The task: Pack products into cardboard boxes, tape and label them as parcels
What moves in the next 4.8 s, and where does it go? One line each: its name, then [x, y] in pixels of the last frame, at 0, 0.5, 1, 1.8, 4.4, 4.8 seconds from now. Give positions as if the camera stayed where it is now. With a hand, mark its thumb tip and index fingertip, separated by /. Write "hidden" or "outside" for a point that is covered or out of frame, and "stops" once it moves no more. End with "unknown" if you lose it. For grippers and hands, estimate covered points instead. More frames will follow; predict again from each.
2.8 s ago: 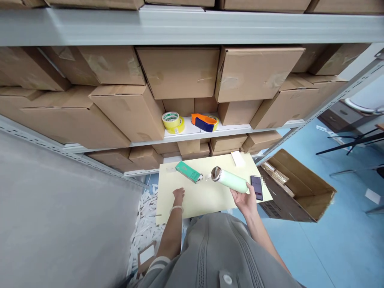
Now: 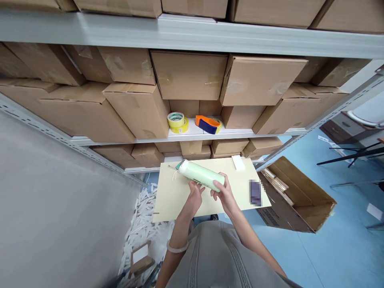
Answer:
pale green thermos bottle: [202, 175] [189, 186] [209, 188] [242, 191] [207, 176] [211, 180]
green product box with white lid: [179, 166] [179, 166] [179, 166] [179, 166] [196, 175] [194, 183]
left hand: [197, 182]/[199, 176] [193, 195]/[191, 185] unknown
right hand: [214, 183]/[215, 177] [197, 192]/[193, 206] [220, 177]/[221, 164] [228, 190]/[231, 180] [210, 177]/[216, 169] [214, 178]/[219, 174]

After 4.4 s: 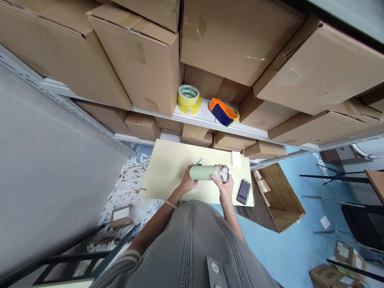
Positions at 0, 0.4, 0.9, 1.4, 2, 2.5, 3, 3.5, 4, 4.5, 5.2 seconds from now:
pale green thermos bottle: [209, 173] [211, 177] [209, 176] [203, 176] [199, 176] [199, 175] [199, 178] [201, 178] [200, 174] hidden hidden
green product box with white lid: [196, 166] [191, 173] [195, 175] [193, 173] [195, 171] [196, 170] [197, 173] [199, 173] [198, 171] [197, 171] [201, 176]
left hand: [201, 181]/[199, 168] [197, 185]/[195, 176] [198, 185]/[194, 178] [198, 184]/[192, 178] [197, 183]/[192, 175] [198, 182]/[193, 175] [197, 184]/[193, 177] [201, 185]/[196, 178] [198, 181]/[197, 173] [197, 175]/[201, 165] [205, 182]/[205, 170]
right hand: [213, 176]/[219, 168] [216, 177]/[221, 172] [209, 178]/[218, 176] [203, 178]/[211, 168] [196, 179]/[211, 162] [198, 180]/[203, 167] [202, 183]/[198, 171] [201, 185]/[201, 176] [204, 171]/[202, 168] [196, 177]/[201, 166] [211, 175]/[204, 169]

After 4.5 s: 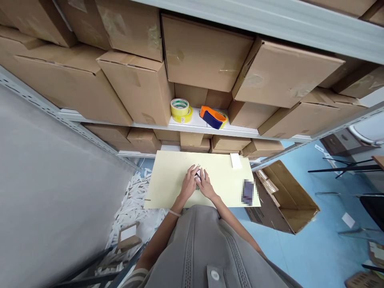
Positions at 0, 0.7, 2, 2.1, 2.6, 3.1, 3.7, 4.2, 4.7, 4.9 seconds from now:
green product box with white lid: [197, 175] [202, 180] [180, 166] [172, 163] [164, 156] [161, 159] stops
left hand: [196, 178]/[199, 167] [205, 184]/[204, 172] [177, 171]/[182, 161] [168, 166]/[171, 157] [160, 160]/[162, 149] [153, 181]/[143, 169] outside unknown
right hand: [196, 179]/[200, 169] [209, 176]/[203, 172] [183, 162]/[176, 166] [173, 158]/[167, 162] [164, 151]/[160, 156] unknown

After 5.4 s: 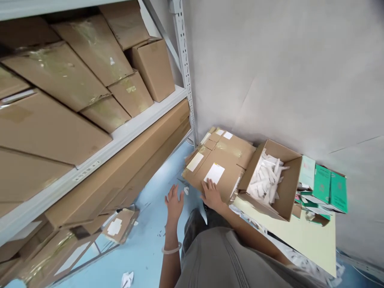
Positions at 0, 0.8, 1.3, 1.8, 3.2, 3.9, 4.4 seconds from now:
brown cardboard shipping box with white labels: [217, 164] [214, 162] [244, 207] outside hidden hidden hidden
left hand: [181, 193]/[178, 186] [189, 163]/[184, 167] [225, 267]/[222, 275] outside unknown
right hand: [202, 196]/[202, 182] [203, 190]/[208, 170] [225, 260]/[236, 244] unknown

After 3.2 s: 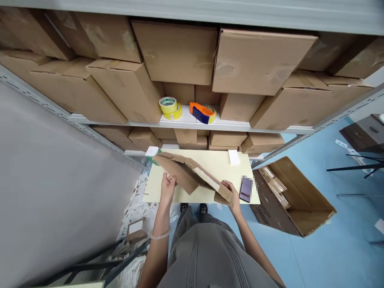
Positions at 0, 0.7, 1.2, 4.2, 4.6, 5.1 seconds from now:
brown cardboard shipping box with white labels: [193, 174] [199, 163] [200, 160] [193, 169] stops
left hand: [178, 174]/[173, 170] [182, 170]/[180, 163] [192, 173]/[185, 164] unknown
right hand: [225, 189]/[223, 182] [225, 171]/[227, 166] [203, 171]/[220, 165] [216, 162]/[215, 166] [212, 162]/[211, 163] [213, 160]/[213, 162]

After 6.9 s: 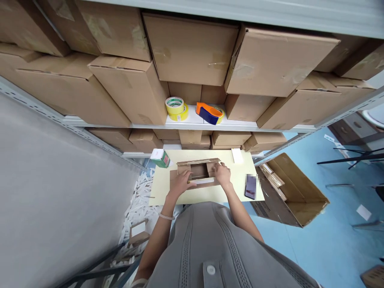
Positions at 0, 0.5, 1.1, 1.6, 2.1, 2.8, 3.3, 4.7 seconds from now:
orange and blue tape dispenser: [209, 114] [209, 114] [209, 114] [209, 114] [209, 112] [216, 163] [218, 168] [216, 170]
left hand: [196, 183]/[194, 175] [193, 179]/[193, 173] [197, 179]/[199, 173] [202, 194]/[198, 172] [202, 191]/[199, 173] [201, 190]/[198, 172] [203, 183]/[201, 171] unknown
right hand: [215, 168]/[215, 164] [202, 171]/[203, 161] [202, 176]/[203, 165] [203, 177]/[206, 170] [205, 116]/[209, 111] [220, 147]/[225, 158] [223, 156]/[225, 168] [220, 158]/[223, 166]

